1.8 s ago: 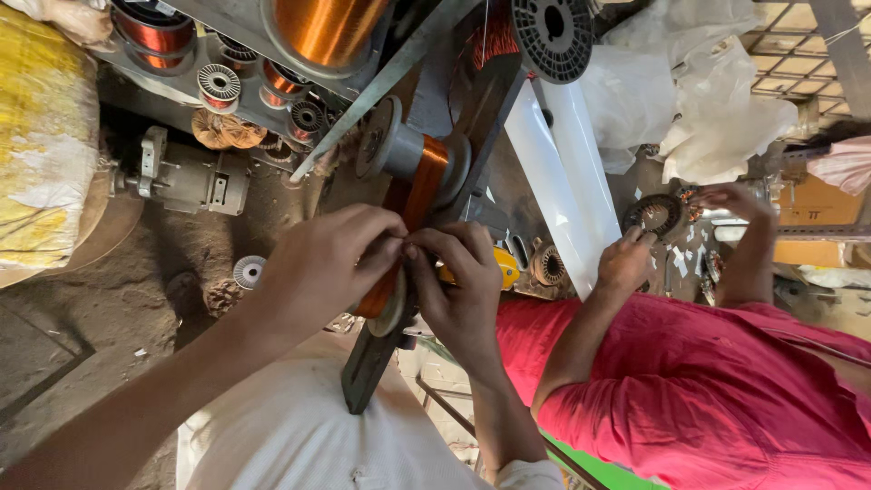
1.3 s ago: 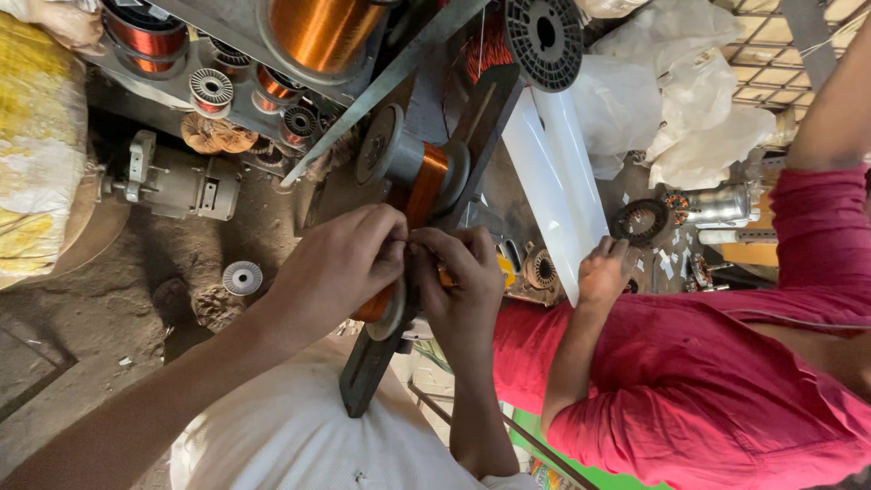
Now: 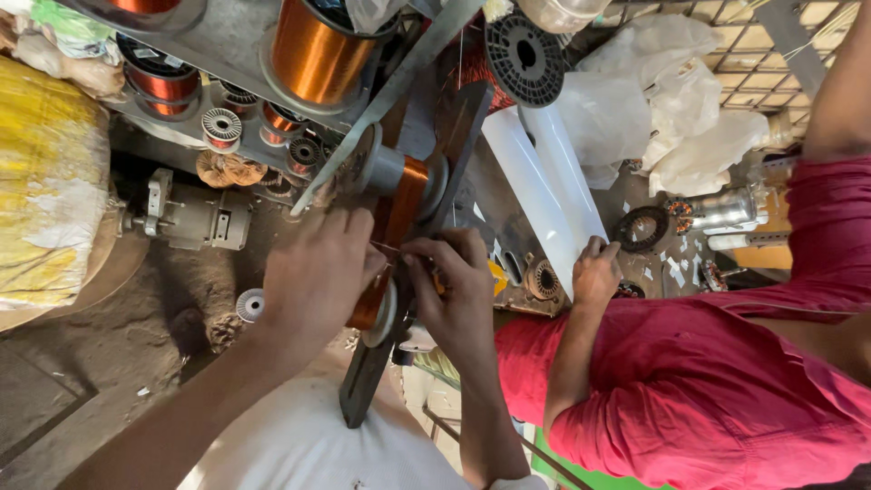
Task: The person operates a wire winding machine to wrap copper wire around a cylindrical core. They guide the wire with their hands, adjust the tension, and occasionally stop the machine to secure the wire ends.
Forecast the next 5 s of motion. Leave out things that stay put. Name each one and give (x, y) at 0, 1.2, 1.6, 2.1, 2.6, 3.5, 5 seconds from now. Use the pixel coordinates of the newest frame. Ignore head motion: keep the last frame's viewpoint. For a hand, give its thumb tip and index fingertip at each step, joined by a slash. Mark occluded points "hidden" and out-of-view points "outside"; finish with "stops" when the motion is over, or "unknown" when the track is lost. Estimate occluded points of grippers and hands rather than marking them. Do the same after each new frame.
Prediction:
black-handled scissors: (498, 250) (481, 234) (511, 265) (348, 368) (341, 294) (513, 368) (502, 234)
white tie string: (388, 248) (421, 216) (414, 209) (422, 222) (416, 217) (437, 197) hidden
two-spool winding arm with copper coil: (395, 238) (380, 202) (383, 200) (390, 205) stops
left hand: (376, 257)/(358, 238) (333, 245)/(345, 231) (343, 241)/(335, 231) (352, 248)/(336, 230) (340, 247)/(323, 235) (463, 306)/(469, 288) (360, 380)/(357, 379)
right hand: (409, 259)/(410, 246) (482, 272)/(493, 250) (503, 296)/(512, 282) (374, 456)/(311, 423) (336, 351)/(299, 321) (454, 439)/(460, 370) (507, 282)/(512, 269)

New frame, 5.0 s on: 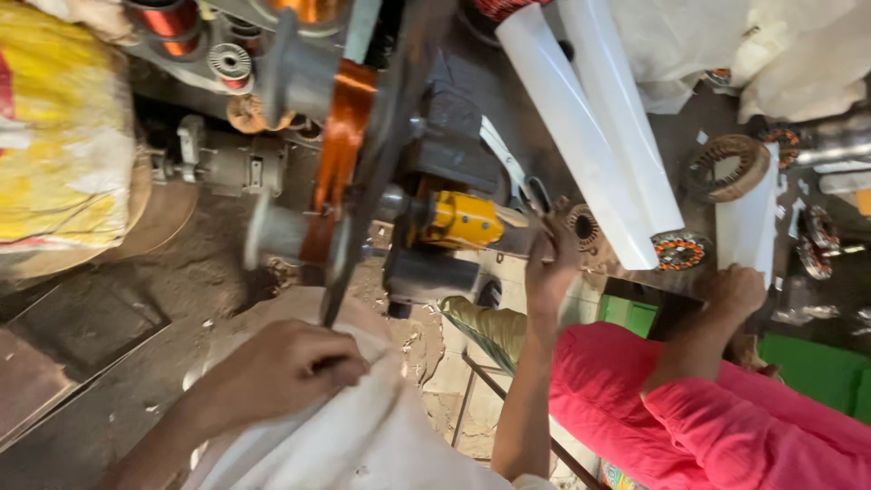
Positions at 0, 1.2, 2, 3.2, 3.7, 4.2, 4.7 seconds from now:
black-handled scissors: (524, 184) (471, 335) stops
two-spool winding arm with copper coil: (338, 163) (314, 262) (371, 140) (343, 171) (375, 169) (360, 144) (371, 153)
yellow crank handle: (509, 216) (445, 393) (505, 231) (508, 319) (517, 190) (484, 274) (532, 208)
left hand: (345, 366)/(344, 364) (275, 318)/(285, 317) (278, 325)/(289, 321) (273, 332)/(285, 331) (268, 343)/(276, 346) (268, 349)/(279, 350) (270, 356)/(279, 356)
right hand: (537, 240)/(542, 224) (414, 388)/(394, 346) (478, 224)/(500, 228) (553, 265)/(549, 282) (532, 161)/(542, 154) (503, 272)/(502, 268) (558, 162)/(566, 165)

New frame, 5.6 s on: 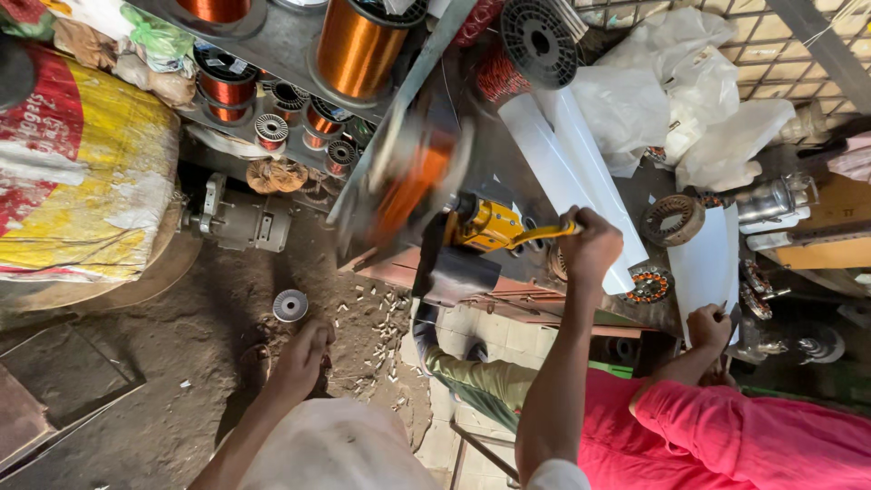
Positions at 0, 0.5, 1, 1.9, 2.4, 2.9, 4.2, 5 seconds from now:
yellow crank handle: (543, 233) (502, 238) (548, 225) (552, 231) (508, 256) (548, 220) (522, 235) (533, 205)
right hand: (570, 209)/(571, 219) (503, 258)/(500, 249) (568, 200)/(570, 208) (574, 208)/(570, 219) (510, 276)/(511, 274) (565, 205)/(562, 207) (505, 245)/(516, 240) (536, 200)/(543, 197)

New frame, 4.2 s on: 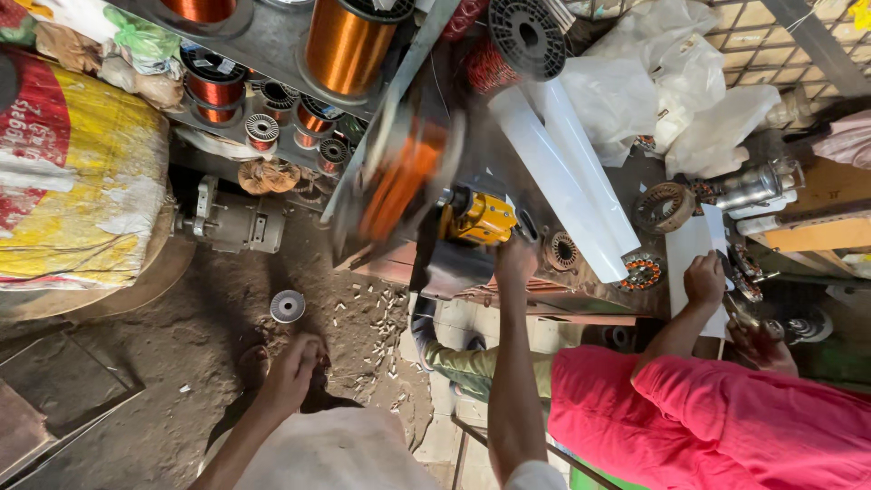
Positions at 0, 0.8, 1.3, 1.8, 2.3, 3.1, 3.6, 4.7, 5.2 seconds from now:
yellow crank handle: (513, 234) (523, 204) (513, 268) (522, 202) (527, 266) (511, 269) (519, 209) (496, 244) (537, 220)
right hand: (496, 244)/(508, 239) (526, 199)/(532, 195) (534, 268)/(530, 284) (522, 199)/(528, 196) (552, 261)/(548, 277) (526, 273)/(525, 285) (524, 204)/(527, 200) (503, 255)/(502, 252) (557, 200)/(556, 204)

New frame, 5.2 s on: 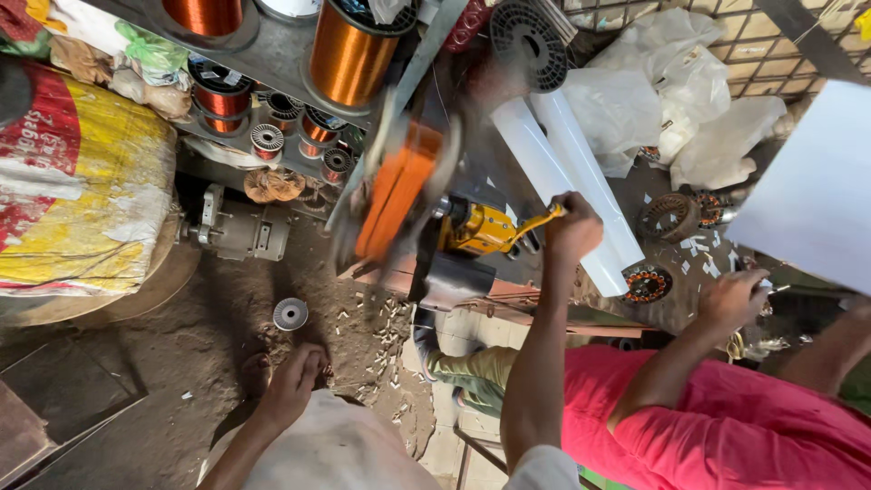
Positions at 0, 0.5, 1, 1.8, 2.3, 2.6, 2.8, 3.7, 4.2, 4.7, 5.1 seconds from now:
two-spool winding arm with copper coil: (399, 188) (400, 170) (412, 188) (409, 184) (400, 168) (396, 173) (405, 184) (407, 168) (393, 178) (407, 176) (398, 189)
yellow crank handle: (538, 220) (501, 262) (523, 210) (537, 224) (499, 239) (516, 267) (536, 231) (527, 264) (512, 208) (509, 279) (535, 217)
left hand: (317, 355)/(321, 354) (317, 356)/(321, 356) (319, 349)/(323, 350) (316, 343)/(321, 344) (316, 340)/(320, 341) (316, 340)/(321, 340) (317, 340)/(320, 337) (316, 340)/(321, 339) stops
right hand: (558, 200)/(556, 204) (511, 276)/(510, 281) (535, 195)/(539, 194) (563, 202)/(563, 210) (503, 260)/(500, 255) (550, 261)/(538, 275) (563, 210)/(563, 217) (566, 250)/(551, 265) (519, 201)/(520, 201) (541, 278)/(529, 288) (551, 198)/(555, 202)

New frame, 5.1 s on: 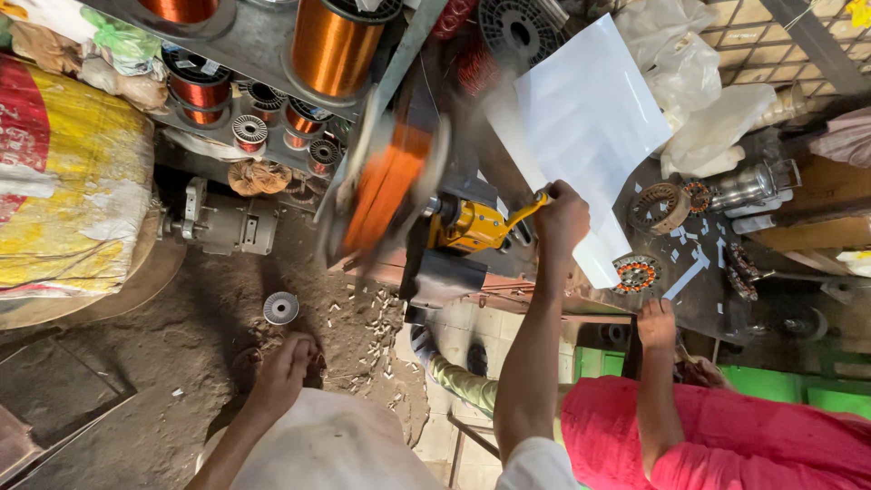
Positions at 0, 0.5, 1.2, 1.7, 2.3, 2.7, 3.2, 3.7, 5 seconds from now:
two-spool winding arm with copper coil: (388, 185) (408, 164) (407, 175) (390, 170) (387, 201) (383, 181) (389, 183) (390, 173) (382, 173)
yellow crank handle: (527, 210) (491, 241) (524, 212) (488, 244) (528, 236) (501, 225) (507, 270) (512, 201) (524, 230)
right hand: (543, 190)/(546, 193) (493, 255)/(493, 257) (541, 185)/(542, 196) (492, 257)/(490, 255) (566, 212)/(556, 227) (502, 209)/(505, 205) (537, 263)/(527, 282) (520, 189)/(524, 191) (557, 208)/(558, 236)

